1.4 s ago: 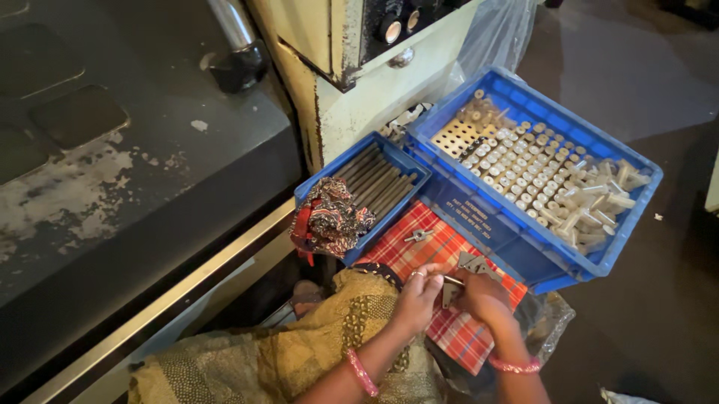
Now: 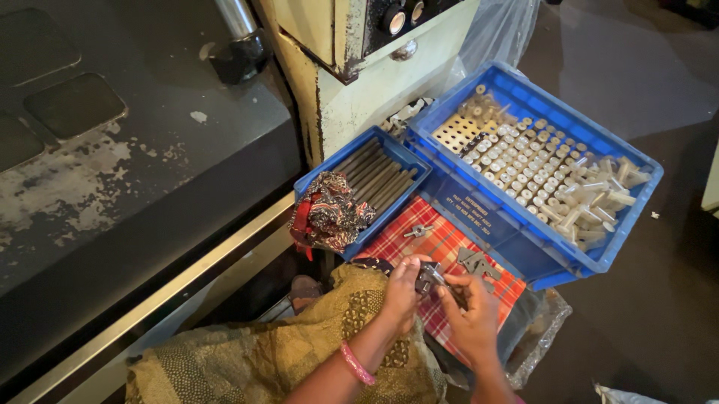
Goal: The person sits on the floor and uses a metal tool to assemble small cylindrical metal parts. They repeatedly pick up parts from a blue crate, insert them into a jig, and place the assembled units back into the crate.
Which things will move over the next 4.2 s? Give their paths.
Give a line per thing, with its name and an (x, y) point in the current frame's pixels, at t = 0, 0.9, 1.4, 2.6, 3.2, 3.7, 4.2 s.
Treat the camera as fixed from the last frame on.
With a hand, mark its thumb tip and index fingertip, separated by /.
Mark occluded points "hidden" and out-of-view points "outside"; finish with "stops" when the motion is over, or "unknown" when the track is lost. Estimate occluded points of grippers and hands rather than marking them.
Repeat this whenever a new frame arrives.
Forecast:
small shiny cylindrical metal pin: (439, 278) (433, 278) (430, 283) (459, 276) (486, 247) (534, 92) (530, 103)
dark flat metal snap gauge: (427, 277) (428, 279) (428, 282) (443, 295) (448, 291) (454, 292) (454, 299)
left hand: (414, 260)/(427, 261) (415, 262)/(429, 264) (417, 260)/(430, 266) (433, 275)/(437, 273) (446, 285)/(440, 267) (446, 296)/(446, 282) (453, 299)/(454, 291)
right hand: (441, 292)/(446, 283) (439, 292)/(442, 287) (438, 295)/(449, 289) (456, 287)/(452, 287) (485, 261)/(484, 259) (515, 104)/(527, 95) (517, 105)/(530, 90)

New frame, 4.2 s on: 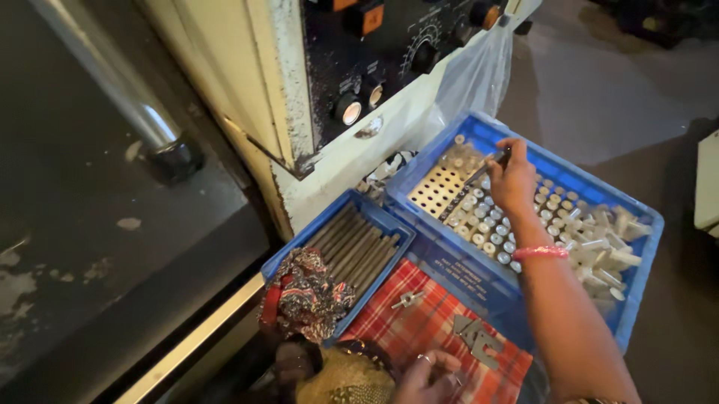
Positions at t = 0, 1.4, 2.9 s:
small shiny cylindrical metal pin: (504, 157) (486, 172) hidden
dark flat metal snap gauge: (452, 384) (445, 369) outside
left hand: (451, 380)/(452, 369) (451, 388)/(455, 378) (345, 356)/(343, 341)
right hand: (492, 159)/(503, 145) (484, 171)/(486, 164) (329, 266)/(323, 251)

